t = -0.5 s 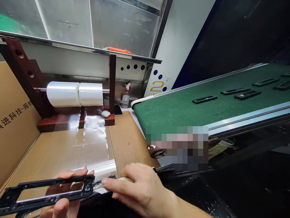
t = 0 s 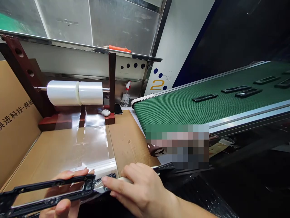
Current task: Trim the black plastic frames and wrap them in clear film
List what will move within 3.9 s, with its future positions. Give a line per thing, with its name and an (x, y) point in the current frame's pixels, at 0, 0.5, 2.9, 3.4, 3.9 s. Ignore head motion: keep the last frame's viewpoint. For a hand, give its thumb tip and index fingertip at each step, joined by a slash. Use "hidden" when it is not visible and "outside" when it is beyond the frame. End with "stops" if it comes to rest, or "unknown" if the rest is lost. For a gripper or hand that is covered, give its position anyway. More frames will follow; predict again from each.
black plastic frame: (48, 193) (71, 172) hidden (98, 201) (110, 164)
utility knife: (127, 180) hidden (136, 145) stops
left hand: (63, 201)/(61, 175) (61, 173)/(77, 162) unknown
right hand: (113, 192)/(104, 177) (122, 161)/(115, 153) outside (117, 191)/(112, 180) (121, 166)/(117, 157)

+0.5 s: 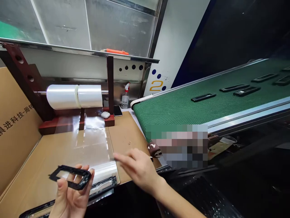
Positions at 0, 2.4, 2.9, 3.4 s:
black plastic frame: (70, 176) hidden (98, 205) (110, 167)
right hand: (121, 163)/(114, 155) outside (116, 194)/(111, 183) (121, 168)/(116, 160)

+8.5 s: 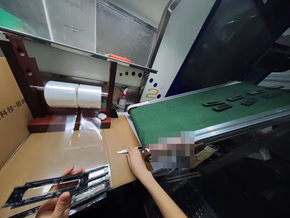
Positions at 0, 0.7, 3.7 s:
black plastic frame: (48, 190) (53, 189) outside
utility knife: (129, 150) (121, 173) (132, 144)
left hand: (66, 181)/(68, 167) (69, 188)/(65, 172) unknown
right hand: (126, 153)/(124, 148) (118, 174)/(107, 170) outside

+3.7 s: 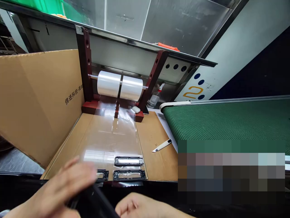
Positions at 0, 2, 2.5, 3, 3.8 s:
black plastic frame: (96, 201) hidden hidden hidden (99, 160)
black plastic frame: hidden outside (268, 101) outside (157, 184)

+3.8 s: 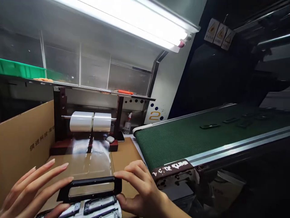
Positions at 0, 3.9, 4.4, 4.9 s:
utility knife: hidden (110, 205) (115, 199) (122, 198)
right hand: (119, 191)/(116, 174) (111, 216)/(102, 206) (115, 204)/(108, 196) (109, 215)/(103, 197)

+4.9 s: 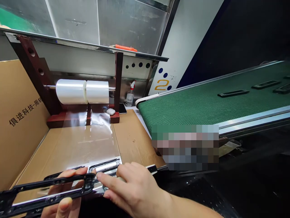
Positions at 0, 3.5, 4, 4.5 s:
black plastic frame: hidden (109, 191) (102, 209) (110, 150)
utility knife: (122, 176) (136, 145) stops
right hand: (106, 196)/(99, 174) (124, 208)/(125, 177) outside (118, 155)/(116, 146)

